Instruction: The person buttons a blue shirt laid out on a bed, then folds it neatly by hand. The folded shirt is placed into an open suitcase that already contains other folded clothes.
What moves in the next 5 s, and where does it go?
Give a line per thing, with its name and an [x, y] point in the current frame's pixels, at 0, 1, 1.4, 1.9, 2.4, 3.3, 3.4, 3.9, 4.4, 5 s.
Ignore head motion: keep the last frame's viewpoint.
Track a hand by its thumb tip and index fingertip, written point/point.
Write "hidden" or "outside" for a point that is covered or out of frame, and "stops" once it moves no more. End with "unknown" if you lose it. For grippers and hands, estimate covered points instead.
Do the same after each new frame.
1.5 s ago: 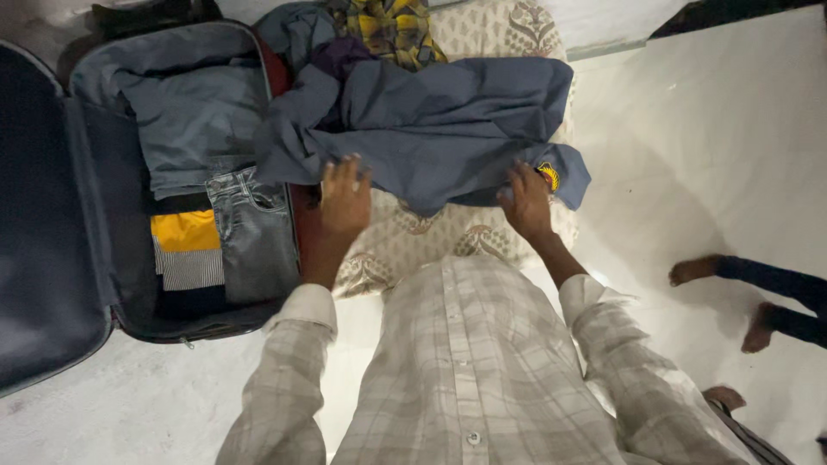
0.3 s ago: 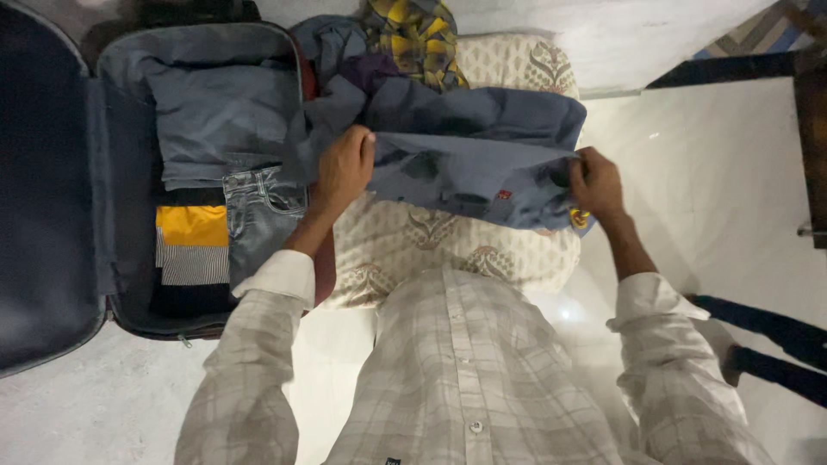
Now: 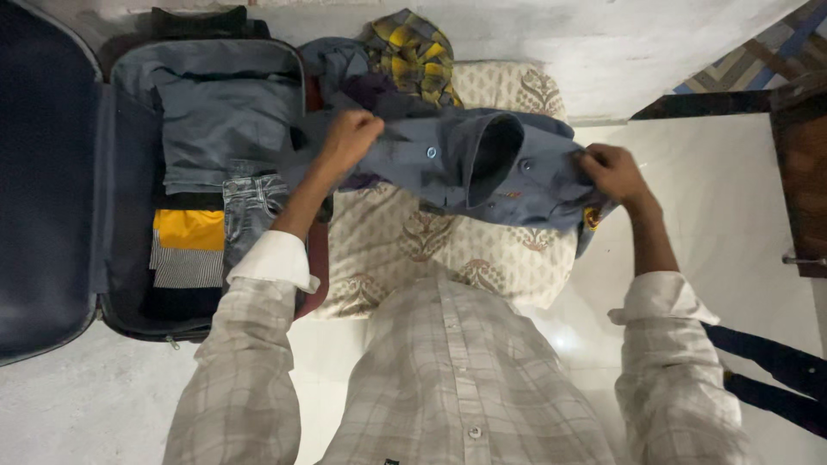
left hand: [379, 126]/[372, 139] [427, 214]/[419, 202] [458, 198]/[439, 188] [449, 198]/[440, 188] [430, 204]/[434, 210] [446, 206]/[444, 204] [444, 208]/[443, 208] [440, 209]/[443, 212] [431, 205]/[439, 206] [443, 204]/[430, 183]
right hand: [581, 160]/[583, 163] [500, 214]/[509, 203] [462, 207]/[479, 192] [477, 201]/[479, 206] [482, 199]/[484, 216] [470, 210]/[474, 217] [467, 211]/[476, 225] [478, 216]/[480, 227] [482, 215]/[481, 220] [482, 226]/[477, 228]

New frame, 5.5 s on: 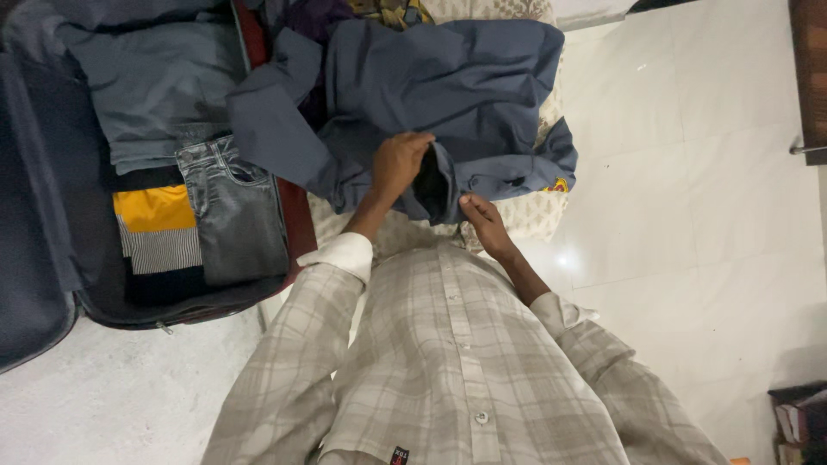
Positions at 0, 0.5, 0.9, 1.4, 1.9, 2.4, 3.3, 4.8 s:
blue button-up shirt with yellow patch: [426, 106] [427, 105] [422, 107] [427, 111] [427, 110] [423, 98] [415, 97] [510, 109]
left hand: [425, 145]/[429, 130] [425, 143]/[426, 134] [436, 168]/[436, 157] [413, 201]/[385, 188] [408, 214]/[396, 205] [354, 184]/[348, 161] [342, 178]/[340, 169] [458, 219]/[450, 161]
right hand: [466, 197]/[465, 211] [469, 195]/[472, 193] [449, 192]/[459, 181] [453, 189]/[458, 185] [452, 200]/[458, 192] [484, 168]/[489, 137] [501, 195]/[505, 180] [682, 70]/[689, 62]

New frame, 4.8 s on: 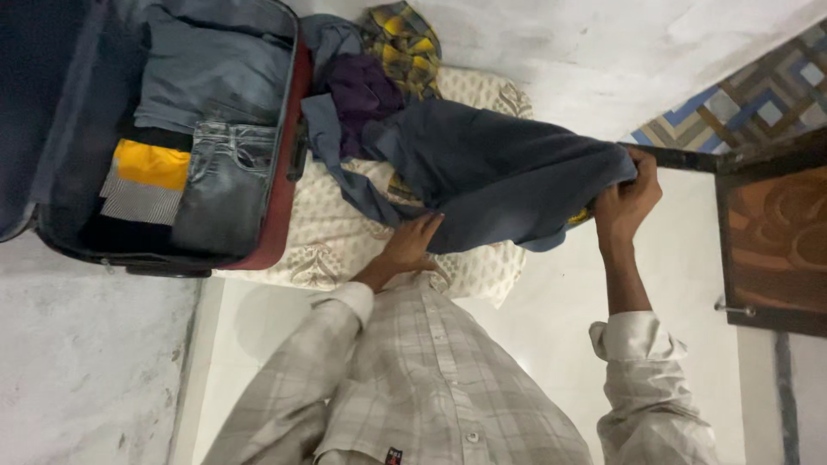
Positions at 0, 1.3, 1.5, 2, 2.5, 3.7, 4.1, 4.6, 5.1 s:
blue button-up shirt with yellow patch: [491, 174] [434, 161] [444, 184] [446, 122] outside [422, 178] [414, 178] [422, 173] [429, 172]
left hand: [435, 266]/[437, 214] [258, 86]/[249, 71] [225, 106]/[208, 103] outside/[225, 15] outside [308, 274]/[305, 260] [314, 270]/[309, 251] [320, 261]/[329, 267] [335, 261]/[338, 265]
right hand: [613, 159]/[618, 155] [601, 198]/[609, 181] [645, 243]/[650, 207] [723, 152]/[735, 125] [751, 8]/outside [527, 299]/[522, 282] [518, 301]/[515, 281] [486, 230]/[490, 218] [388, 113]/[394, 109]

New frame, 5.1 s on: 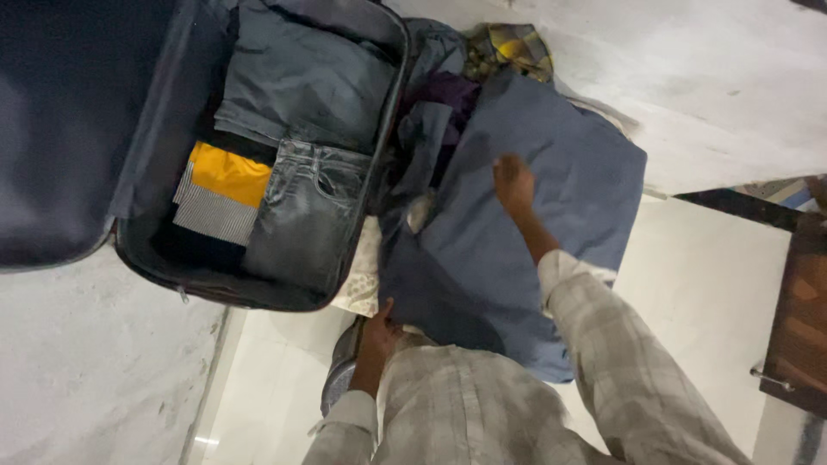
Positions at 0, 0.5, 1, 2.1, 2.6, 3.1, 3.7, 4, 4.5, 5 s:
blue button-up shirt with yellow patch: [517, 232] [496, 210] [494, 191] [533, 209] [531, 214] [526, 221] [536, 245] [530, 247] [532, 248] [523, 242]
left hand: [391, 302]/[392, 304] [392, 284]/[394, 283] [418, 317]/[418, 311] [441, 324]/[442, 313] [442, 323]/[442, 308] [438, 319]/[434, 304] [430, 341]/[437, 321] [427, 338]/[434, 318] [428, 336]/[433, 315] [417, 327]/[422, 309]
right hand: [495, 160]/[502, 156] [490, 67]/[505, 69] [476, 52]/[481, 52] [436, 172]/[454, 156] [456, 185]/[456, 171] [663, 331]/[647, 309] [652, 359]/[644, 343] [608, 346]/[618, 333] [573, 335]/[585, 318] [568, 335]/[580, 315]

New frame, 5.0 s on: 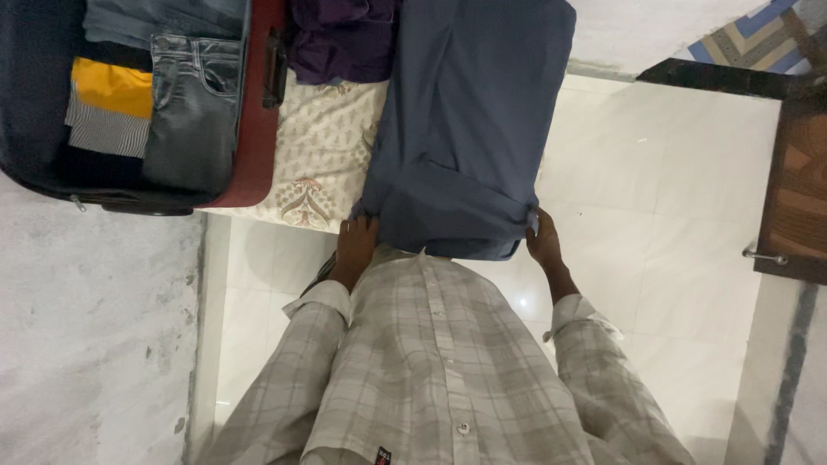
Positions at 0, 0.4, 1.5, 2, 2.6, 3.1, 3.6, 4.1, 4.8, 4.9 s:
left hand: [371, 236]/[373, 218] [371, 237]/[368, 211] [348, 221]/[367, 219] [359, 216]/[363, 216] [362, 220]/[367, 223] [361, 221]/[367, 221] [393, 226]/[371, 210] [440, 250]/[429, 212] [414, 215]/[415, 212] [412, 213]/[413, 212]
right hand: [524, 222]/[534, 199] [532, 214]/[536, 205] [540, 246]/[549, 254] [559, 272]/[568, 255] [573, 281]/[572, 270] [592, 284]/[594, 275] [613, 235]/[585, 223] [650, 230]/[611, 177] [611, 171]/[614, 137] [601, 146]/[601, 121]

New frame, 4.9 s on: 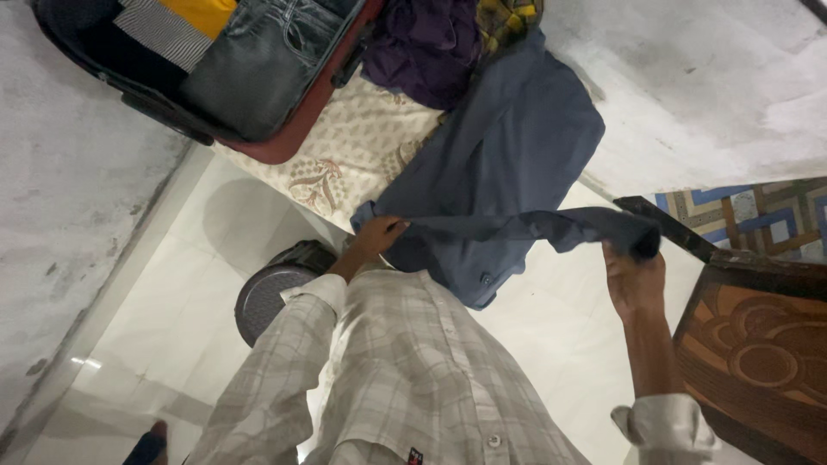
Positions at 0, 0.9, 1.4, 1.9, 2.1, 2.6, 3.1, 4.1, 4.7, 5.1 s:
blue button-up shirt with yellow patch: [494, 178] [499, 172] [504, 169] [504, 163] [498, 165] [500, 170] [495, 166] [501, 168] [500, 173] [500, 177]
left hand: [406, 226]/[403, 225] [410, 224]/[397, 223] [408, 219]/[394, 233] [409, 219]/[396, 231] [407, 217]/[397, 229] [403, 212]/[395, 225] [395, 208]/[380, 225] [395, 215]/[379, 227] [390, 219]/[376, 232] [383, 215]/[375, 226]
right hand: [609, 246]/[617, 226] [596, 128]/[594, 138] [635, 128]/[613, 112] [603, 84]/[600, 80] [583, 71]/[580, 68] [544, 59]/[544, 65] [548, 84]/[543, 84] [580, 57]/[584, 57] [552, 98]/[560, 98] [559, 94]/[563, 94]

